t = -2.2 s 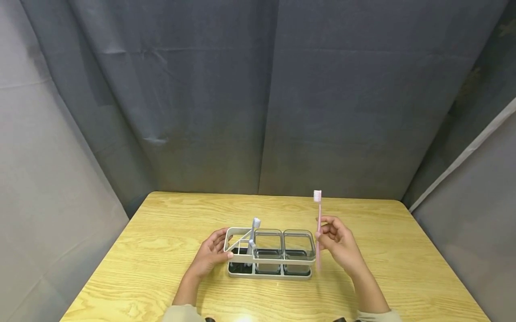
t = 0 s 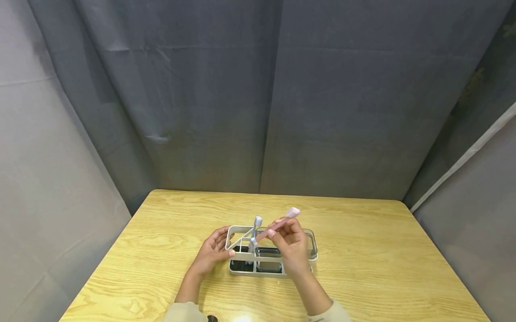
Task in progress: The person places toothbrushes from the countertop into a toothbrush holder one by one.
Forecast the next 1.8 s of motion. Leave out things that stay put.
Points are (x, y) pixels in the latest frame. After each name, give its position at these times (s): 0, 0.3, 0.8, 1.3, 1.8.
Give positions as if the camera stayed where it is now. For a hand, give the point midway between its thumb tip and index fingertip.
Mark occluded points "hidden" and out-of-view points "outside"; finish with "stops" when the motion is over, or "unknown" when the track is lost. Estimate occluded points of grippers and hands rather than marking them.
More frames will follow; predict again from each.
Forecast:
pink toothbrush: (275, 227) (266, 232) (258, 234) (252, 239) (250, 243)
right hand: (279, 227) (274, 229) (267, 227) (262, 232) (260, 236)

